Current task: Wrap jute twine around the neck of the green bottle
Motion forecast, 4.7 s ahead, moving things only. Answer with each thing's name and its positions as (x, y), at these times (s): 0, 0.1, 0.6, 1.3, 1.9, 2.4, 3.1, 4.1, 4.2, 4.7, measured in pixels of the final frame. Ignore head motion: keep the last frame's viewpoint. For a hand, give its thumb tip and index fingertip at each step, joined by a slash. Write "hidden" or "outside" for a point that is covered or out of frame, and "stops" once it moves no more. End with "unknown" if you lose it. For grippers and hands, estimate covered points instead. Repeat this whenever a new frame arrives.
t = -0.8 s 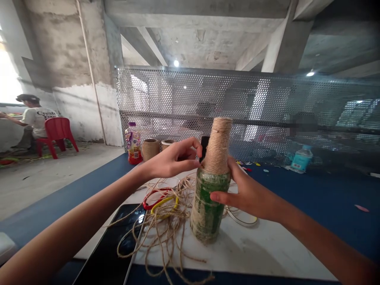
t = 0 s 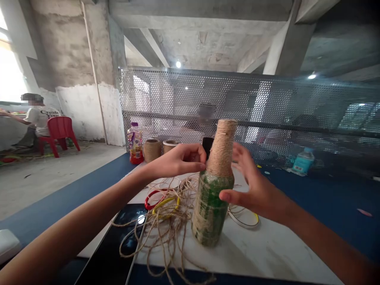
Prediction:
left hand: (208, 168)/(202, 165) (208, 168)/(204, 164) (209, 169)/(214, 167) (210, 171)/(217, 159) (213, 174)/(216, 163) (213, 176)/(216, 165) (211, 178)/(214, 166) (213, 178)/(215, 169) (214, 179)/(214, 169) (211, 174)/(213, 165)
right hand: (219, 194)/(228, 143) (218, 191)/(230, 144) (216, 198)/(215, 179) (218, 189)/(229, 150) (214, 194)/(219, 156) (218, 204)/(218, 155) (212, 201)/(218, 154) (221, 199)/(218, 153) (219, 204)/(217, 152) (220, 197)/(221, 154)

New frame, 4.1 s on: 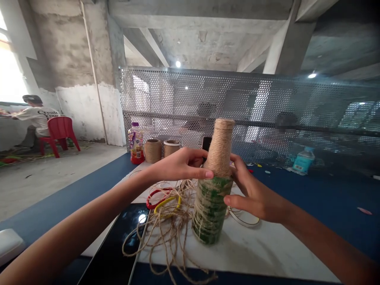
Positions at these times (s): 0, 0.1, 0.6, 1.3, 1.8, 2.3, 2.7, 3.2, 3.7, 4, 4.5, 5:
loose tangle of jute twine: (171, 223) (171, 223) (171, 222) (171, 223) (171, 223) (171, 223) (171, 223) (171, 225) (172, 215) stops
right hand: (222, 198)/(219, 153) (221, 203)/(218, 152) (221, 196)/(222, 153) (214, 198)/(223, 152) (216, 199)/(220, 153) (221, 193)/(219, 153) (216, 196)/(217, 156) (196, 231)/(182, 230) (112, 216)/(112, 221) (111, 215)/(116, 224) (111, 217)/(118, 223) (110, 220)/(118, 229)

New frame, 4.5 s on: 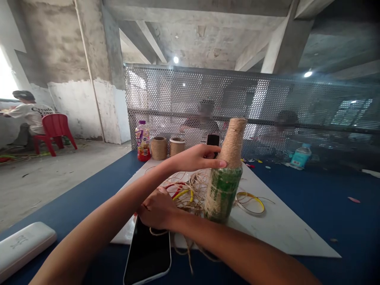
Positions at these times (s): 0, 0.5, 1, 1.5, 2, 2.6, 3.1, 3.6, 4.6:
green glass bottle with twine-wrapped neck: (226, 175) (225, 174) (226, 174) (226, 173) (227, 172) (227, 155) (222, 154) stops
black smartphone: (148, 248) (148, 248) (148, 248) (148, 248) (148, 248) (148, 248) (148, 248) (148, 248) (150, 226)
left hand: (228, 166)/(226, 163) (229, 165)/(226, 164) (229, 166)/(226, 164) (228, 166)/(226, 165) (226, 168)/(222, 163) (226, 158)/(225, 152) (222, 151)/(222, 151) stops
right hand: (133, 209)/(137, 215) (132, 212)/(138, 220) (128, 214)/(131, 221) (132, 217)/(128, 219) (228, 196)/(244, 172) (221, 171)/(234, 143) (215, 195)/(213, 179) (158, 263)/(181, 256) (156, 270)/(163, 223)

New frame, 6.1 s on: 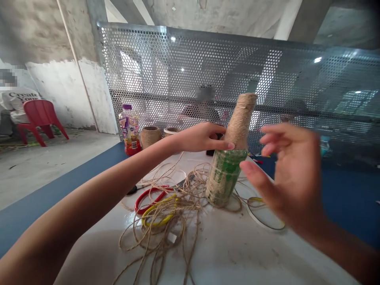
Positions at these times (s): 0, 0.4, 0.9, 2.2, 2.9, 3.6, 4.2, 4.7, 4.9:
loose tangle of jute twine: (169, 220) (176, 200) (186, 193) stops
left hand: (235, 148)/(226, 147) (233, 149)/(225, 147) (227, 149)/(225, 140) (228, 146)/(225, 145) (230, 150)/(226, 146) (228, 150)/(226, 148) (229, 155)/(227, 151) (228, 149)/(226, 146) (227, 148)/(225, 145)
right hand: (244, 162)/(263, 131) (223, 159)/(241, 130) (229, 160)/(237, 131) (234, 157)/(233, 131) (226, 172)/(231, 130) (225, 168)/(233, 134) (234, 172)/(232, 129) (227, 164)/(240, 133) (235, 166)/(236, 130)

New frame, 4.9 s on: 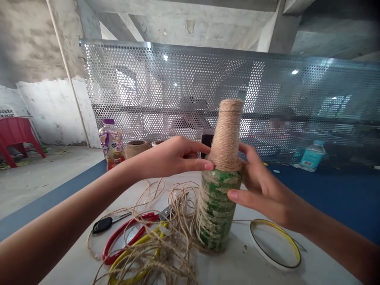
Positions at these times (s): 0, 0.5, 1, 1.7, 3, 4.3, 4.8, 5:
loose tangle of jute twine: (163, 245) (164, 245) (164, 245) (166, 246) (173, 248) (180, 250) (184, 251) (184, 251)
right hand: (229, 191)/(227, 143) (220, 189)/(228, 145) (220, 191)/(226, 146) (223, 183)/(222, 144) (222, 189)/(224, 144) (221, 198)/(222, 144) (220, 197)/(222, 146) (214, 194)/(224, 151)

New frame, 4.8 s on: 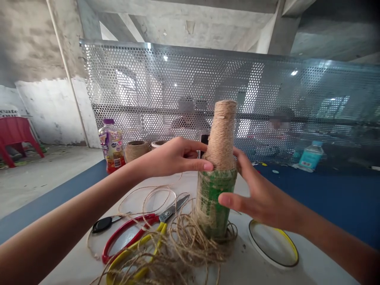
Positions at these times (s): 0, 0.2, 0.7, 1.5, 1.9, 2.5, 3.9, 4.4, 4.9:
green glass bottle with twine-wrapped neck: (218, 175) (218, 175) (217, 176) (217, 175) (218, 175) (219, 175) (208, 151) (182, 111) (215, 149)
loose tangle of jute twine: (183, 249) (183, 249) (188, 251) (190, 253) (190, 253) (197, 252) (195, 246) (184, 252) (176, 256)
left hand: (217, 172)/(215, 162) (217, 170)/(215, 160) (212, 166)/(214, 159) (209, 165)/(211, 150) (213, 164)/(213, 163) (216, 169)/(216, 162) (218, 155)/(210, 148) (192, 118)/(185, 125) (227, 158)/(218, 150)
right hand: (218, 196)/(221, 147) (213, 193)/(222, 151) (216, 196)/(218, 152) (216, 193)/(216, 154) (219, 200)/(219, 147) (215, 199)/(222, 145) (233, 234)/(227, 216) (210, 253)/(191, 236) unknown

